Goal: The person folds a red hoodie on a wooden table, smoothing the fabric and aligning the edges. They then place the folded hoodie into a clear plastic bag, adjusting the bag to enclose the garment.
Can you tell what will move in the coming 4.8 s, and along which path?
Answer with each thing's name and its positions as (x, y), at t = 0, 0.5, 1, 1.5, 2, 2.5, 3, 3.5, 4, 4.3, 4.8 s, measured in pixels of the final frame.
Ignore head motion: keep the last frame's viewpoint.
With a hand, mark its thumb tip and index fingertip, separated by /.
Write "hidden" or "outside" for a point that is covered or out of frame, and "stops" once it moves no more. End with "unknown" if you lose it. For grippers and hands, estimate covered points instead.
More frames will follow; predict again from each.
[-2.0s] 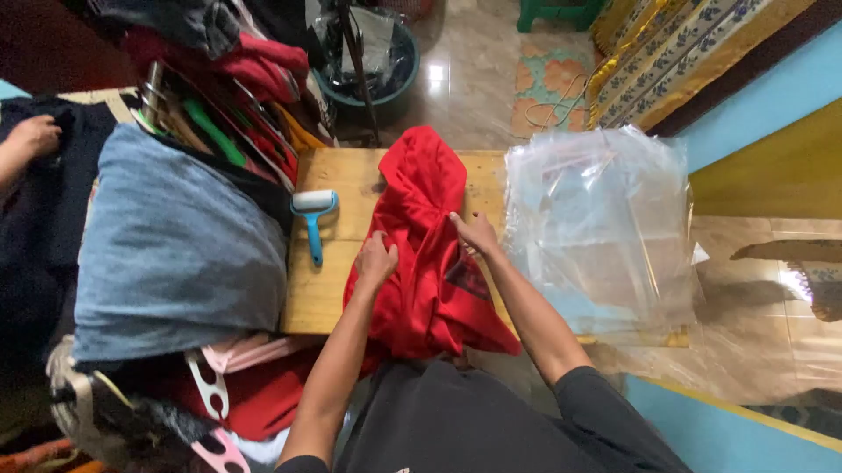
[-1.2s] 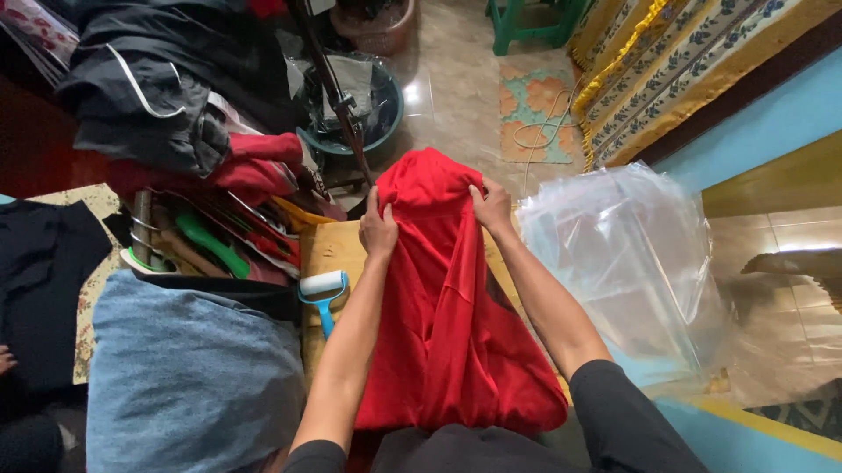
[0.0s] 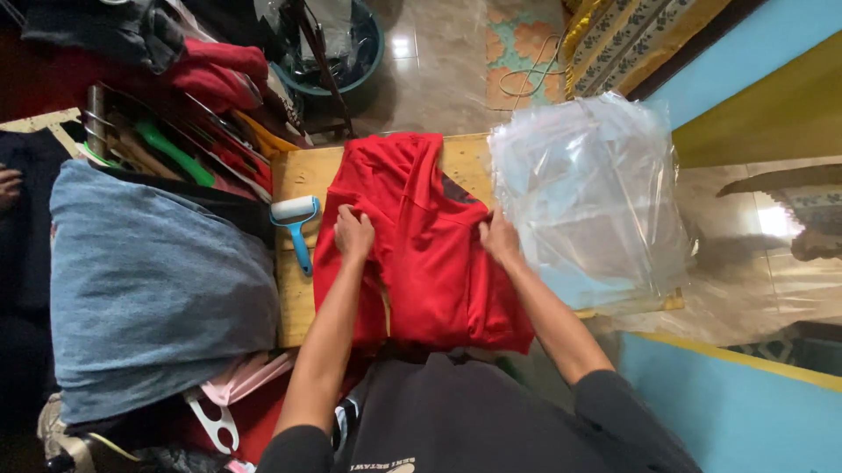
red hoodie: (421, 243) (403, 248) (397, 249) (391, 259) (394, 253) (386, 246) (387, 246) (387, 238) (394, 234) stops
left hand: (363, 214)/(352, 209) (368, 251)/(368, 246) (377, 250)/(369, 247) (407, 170)/(409, 167) (368, 165)/(356, 137) (383, 232)/(357, 211) (349, 258)/(358, 243) (358, 236)/(357, 207) (438, 288)/(430, 281) (440, 282)/(437, 279) (406, 236)/(390, 221)
right hand: (481, 223)/(489, 215) (481, 278)/(483, 274) (489, 280)/(497, 273) (472, 327)/(467, 294) (437, 293)/(444, 286) (446, 283)/(461, 283) (431, 166)/(412, 138) (466, 129)/(459, 130) (469, 143)/(469, 131) (465, 149)/(471, 121) (433, 231)/(444, 199)

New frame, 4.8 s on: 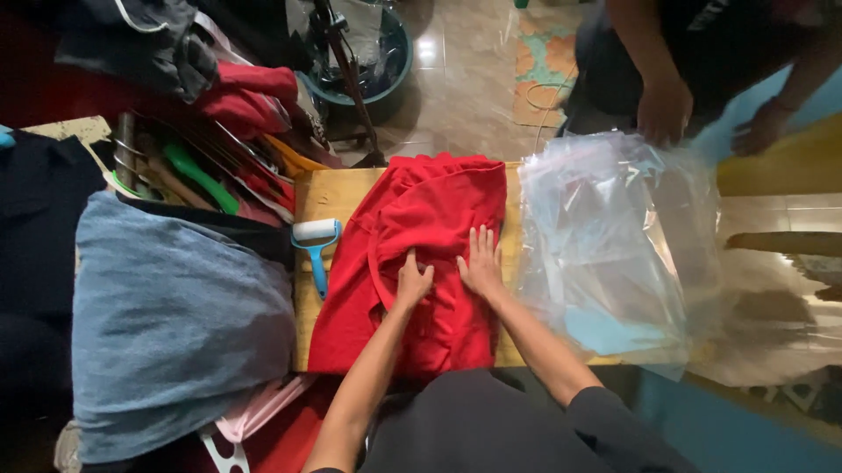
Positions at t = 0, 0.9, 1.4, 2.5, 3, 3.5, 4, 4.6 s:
left hand: (430, 265)/(414, 246) (466, 303)/(458, 291) (460, 304)/(454, 295) (467, 315)/(457, 322) (471, 313)/(459, 320) (479, 311)/(459, 297) (482, 297)/(470, 289) (447, 307)/(444, 292)
right hand: (458, 260)/(472, 228) (447, 180)/(453, 181) (468, 214)/(477, 213) (483, 116)/(485, 116) (483, 209)/(495, 220) (484, 300)/(502, 298) (501, 300)/(507, 300) (489, 305)/(493, 296)

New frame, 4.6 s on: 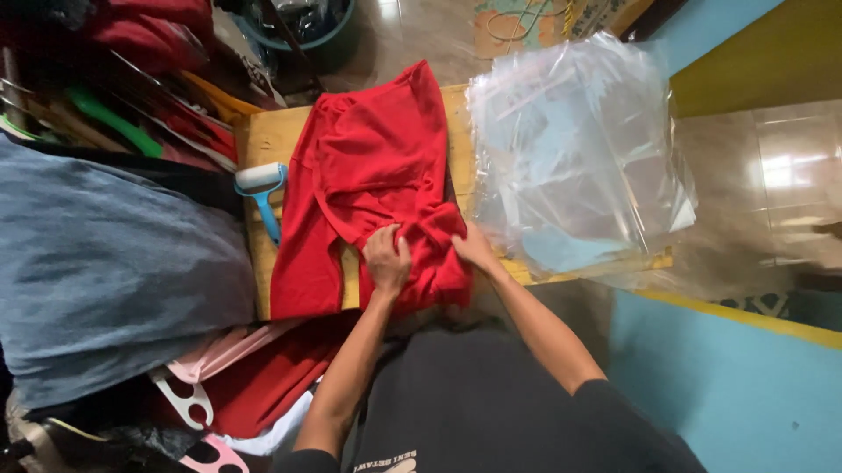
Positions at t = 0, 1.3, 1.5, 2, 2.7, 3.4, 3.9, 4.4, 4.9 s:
left hand: (402, 240)/(397, 226) (426, 237)/(420, 237) (455, 271)/(443, 271) (435, 267)/(419, 263) (387, 218)/(384, 217) (374, 186)/(376, 183) (415, 198)/(410, 190) (351, 178)/(331, 168) (417, 94)/(404, 79)
right hand: (447, 237)/(453, 228) (441, 292)/(463, 289) (452, 309)/(457, 283) (459, 274)/(478, 278) (460, 261)/(482, 263) (445, 182)/(448, 189) (422, 220)/(406, 213) (449, 181)/(450, 169) (454, 191)/(463, 195)

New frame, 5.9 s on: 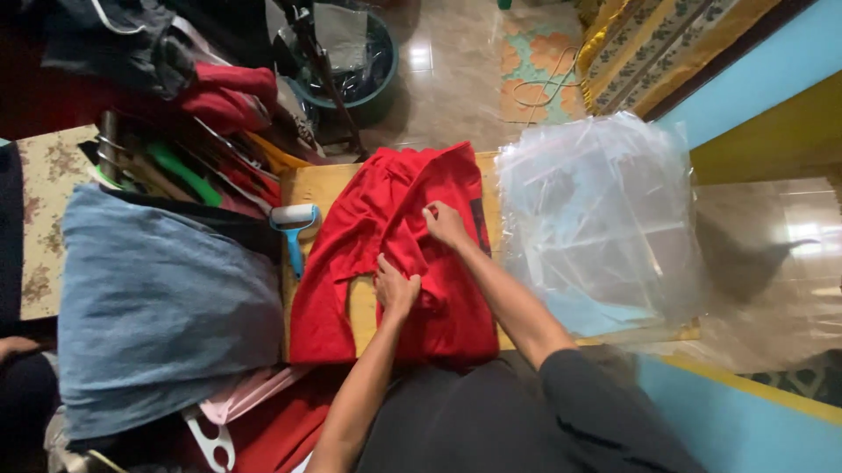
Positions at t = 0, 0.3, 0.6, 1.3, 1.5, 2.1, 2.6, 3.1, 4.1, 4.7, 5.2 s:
red hoodie: (401, 256) (397, 256) (404, 257) (419, 256) (422, 253) (420, 254) (409, 248) stops
left hand: (413, 278)/(380, 254) (394, 258)/(377, 253) (435, 264)/(440, 258) (437, 190)/(454, 163) (440, 182)/(445, 176) (452, 168)/(445, 141) (451, 301)/(452, 299) (455, 303)/(447, 306) (436, 271)/(424, 271) (424, 238)/(421, 252) (418, 256)/(420, 261)
right hand: (423, 210)/(424, 207) (393, 250)/(400, 256) (420, 238)/(425, 244) (455, 282)/(474, 267) (473, 281)/(480, 272) (482, 293)/(480, 279) (479, 269)/(478, 268) (468, 321)/(479, 314) (466, 237)/(479, 232) (439, 160)/(450, 154) (458, 150)/(460, 154)

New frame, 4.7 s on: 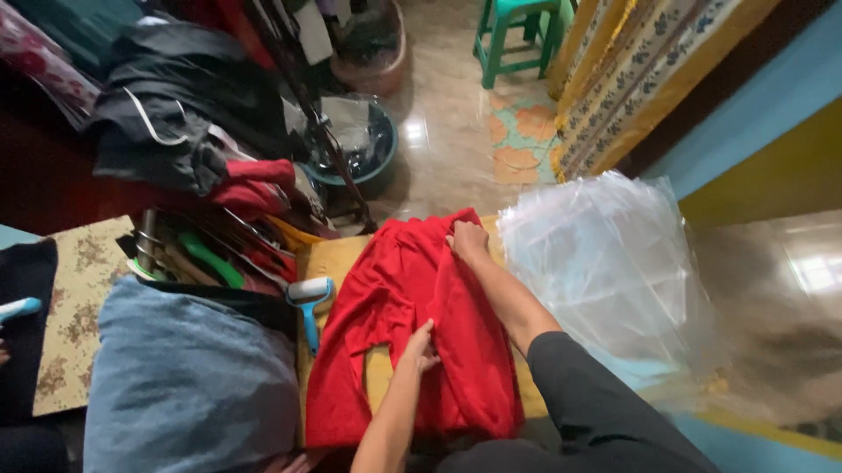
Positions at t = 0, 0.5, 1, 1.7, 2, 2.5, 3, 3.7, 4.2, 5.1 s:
red hoodie: (418, 326) (423, 326) (421, 316) (429, 315) (433, 316) (437, 314) (451, 318) stops
left hand: (438, 313)/(436, 326) (434, 330)/(435, 335) (458, 347)/(444, 318) (360, 347)/(329, 335) (364, 341)/(357, 343) (372, 284)/(373, 263) (413, 236)/(421, 207) (442, 415)/(430, 409) (426, 374)/(404, 372) (410, 369)/(420, 360)
right hand: (446, 236)/(456, 230) (463, 224)/(465, 228) (436, 278)/(440, 252) (459, 329)/(462, 301) (452, 323)/(459, 304) (400, 393)/(409, 380) (452, 415)/(458, 393) (440, 427)/(448, 420) (461, 368)/(475, 363) (472, 278)/(469, 287)

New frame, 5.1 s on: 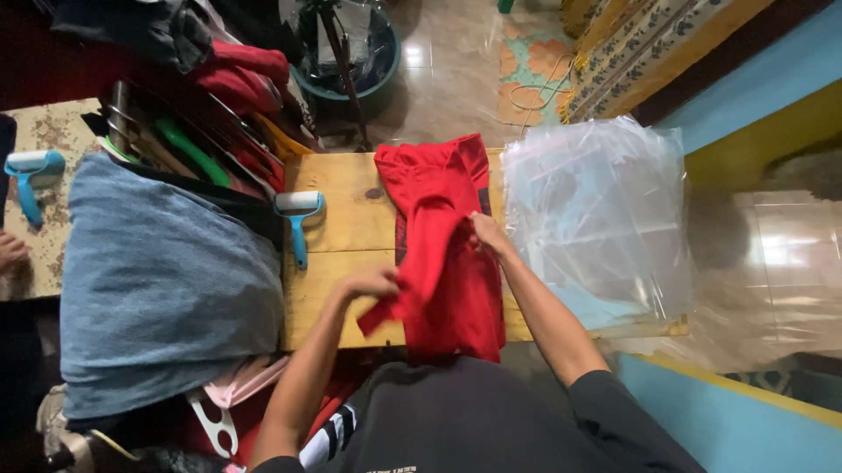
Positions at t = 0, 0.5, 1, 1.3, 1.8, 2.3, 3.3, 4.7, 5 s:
red hoodie: (445, 247) (445, 248) (447, 257) (448, 260) (445, 254) (442, 244) (443, 246) (434, 223) (434, 224)
left hand: (396, 296)/(406, 288) (425, 212)/(407, 201) (394, 178)/(392, 179) (408, 177)/(403, 181) (398, 149)/(395, 154) (409, 197)/(401, 198) (417, 272)/(412, 278) (401, 267)/(380, 240) (388, 281)/(405, 257)
right hand: (468, 214)/(463, 222) (458, 230)/(461, 241) (467, 222)/(471, 224) (460, 231)/(461, 237) (463, 225)/(466, 227) (443, 246)/(456, 235) (433, 316)/(434, 306) (466, 281)/(479, 243) (483, 291)/(463, 263)

